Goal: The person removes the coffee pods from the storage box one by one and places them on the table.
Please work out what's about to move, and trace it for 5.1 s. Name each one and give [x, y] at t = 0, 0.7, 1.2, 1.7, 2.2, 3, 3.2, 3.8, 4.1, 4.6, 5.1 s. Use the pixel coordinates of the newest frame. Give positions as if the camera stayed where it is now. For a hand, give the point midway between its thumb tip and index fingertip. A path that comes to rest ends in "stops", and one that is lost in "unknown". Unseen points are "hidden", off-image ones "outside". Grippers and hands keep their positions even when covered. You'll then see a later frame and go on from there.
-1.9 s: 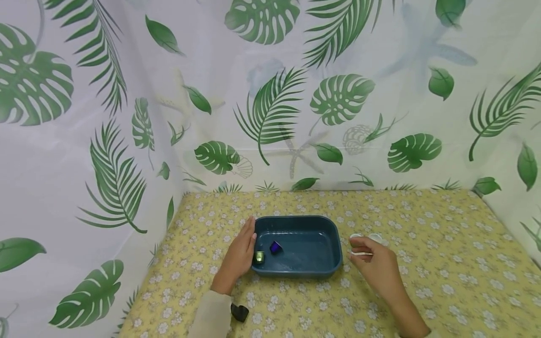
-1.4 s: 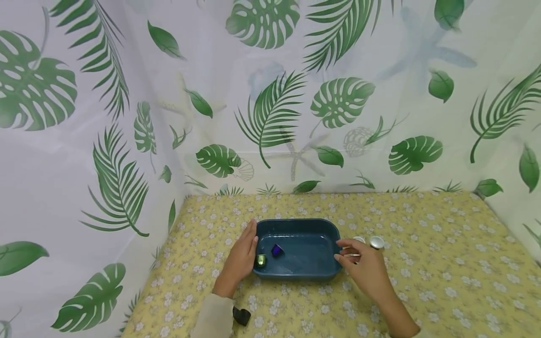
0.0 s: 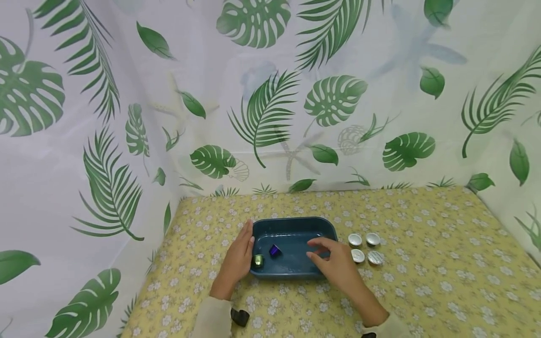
right hand: [311, 243] [303, 243] [295, 244] [292, 245] [287, 248] [283, 248] [282, 247] [281, 244] stops

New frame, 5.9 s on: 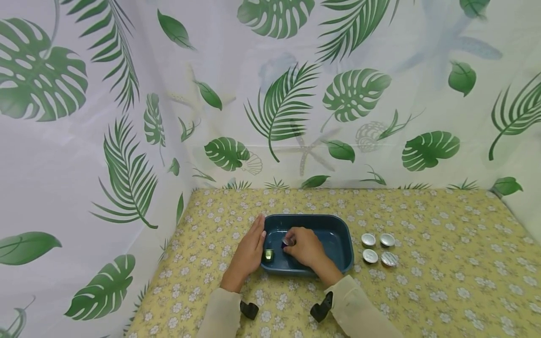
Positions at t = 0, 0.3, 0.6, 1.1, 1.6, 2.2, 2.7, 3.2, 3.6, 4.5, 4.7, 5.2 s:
dark blue coffee pod: [287, 243] [288, 243] [288, 243] [291, 245] [296, 246] [304, 245] [309, 246] [314, 246] [317, 246] [329, 246] [330, 246] [332, 250]
right hand: [292, 239] [292, 238] [291, 238] [294, 239] [299, 241] [305, 239] [311, 240] [314, 240] [318, 239] [330, 240] stops

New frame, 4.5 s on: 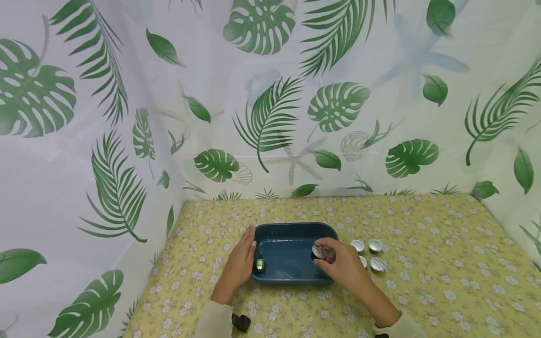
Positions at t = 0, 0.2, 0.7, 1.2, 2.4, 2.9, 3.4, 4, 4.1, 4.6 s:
dark blue coffee pod: [319, 253] [319, 253] [322, 256] [327, 257] [339, 261] [347, 261] [356, 258] [368, 251] [369, 250] [374, 248]
right hand: [319, 246] [320, 246] [322, 248] [326, 250] [338, 253] [345, 253] [353, 249] [364, 243] [366, 243] [370, 240]

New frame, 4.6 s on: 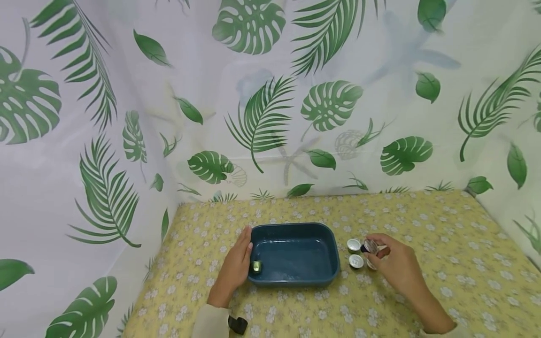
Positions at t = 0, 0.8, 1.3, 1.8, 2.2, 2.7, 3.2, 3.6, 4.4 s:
dark blue coffee pod: [369, 247] [377, 241] [385, 240] [388, 239] stops
right hand: [366, 239] [373, 234] [380, 234] [382, 233] [384, 235] stops

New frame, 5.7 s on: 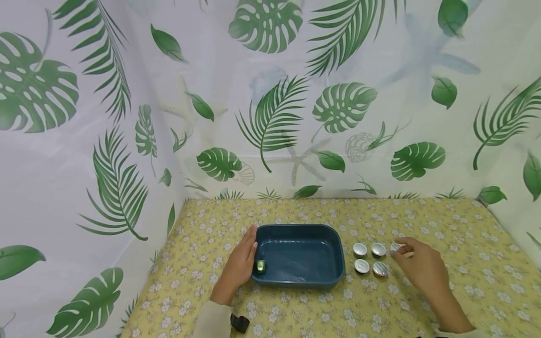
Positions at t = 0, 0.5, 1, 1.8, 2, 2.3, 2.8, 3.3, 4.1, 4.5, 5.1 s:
right hand: [390, 240] [368, 236] [350, 237] [326, 235] [324, 235] [317, 235] [306, 239] [297, 243] [281, 249] [276, 252] [271, 252]

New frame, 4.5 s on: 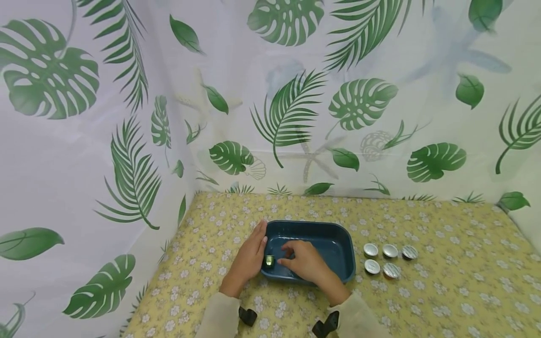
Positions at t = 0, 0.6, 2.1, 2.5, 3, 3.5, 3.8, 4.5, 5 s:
green coffee pod: [270, 261] [270, 261] [269, 259] [269, 259] [270, 260] [270, 260] [271, 259] [281, 254] [291, 249]
right hand: [286, 248] [280, 248] [275, 252] [275, 252] [275, 254] [276, 255] [277, 254] [285, 247] [295, 246]

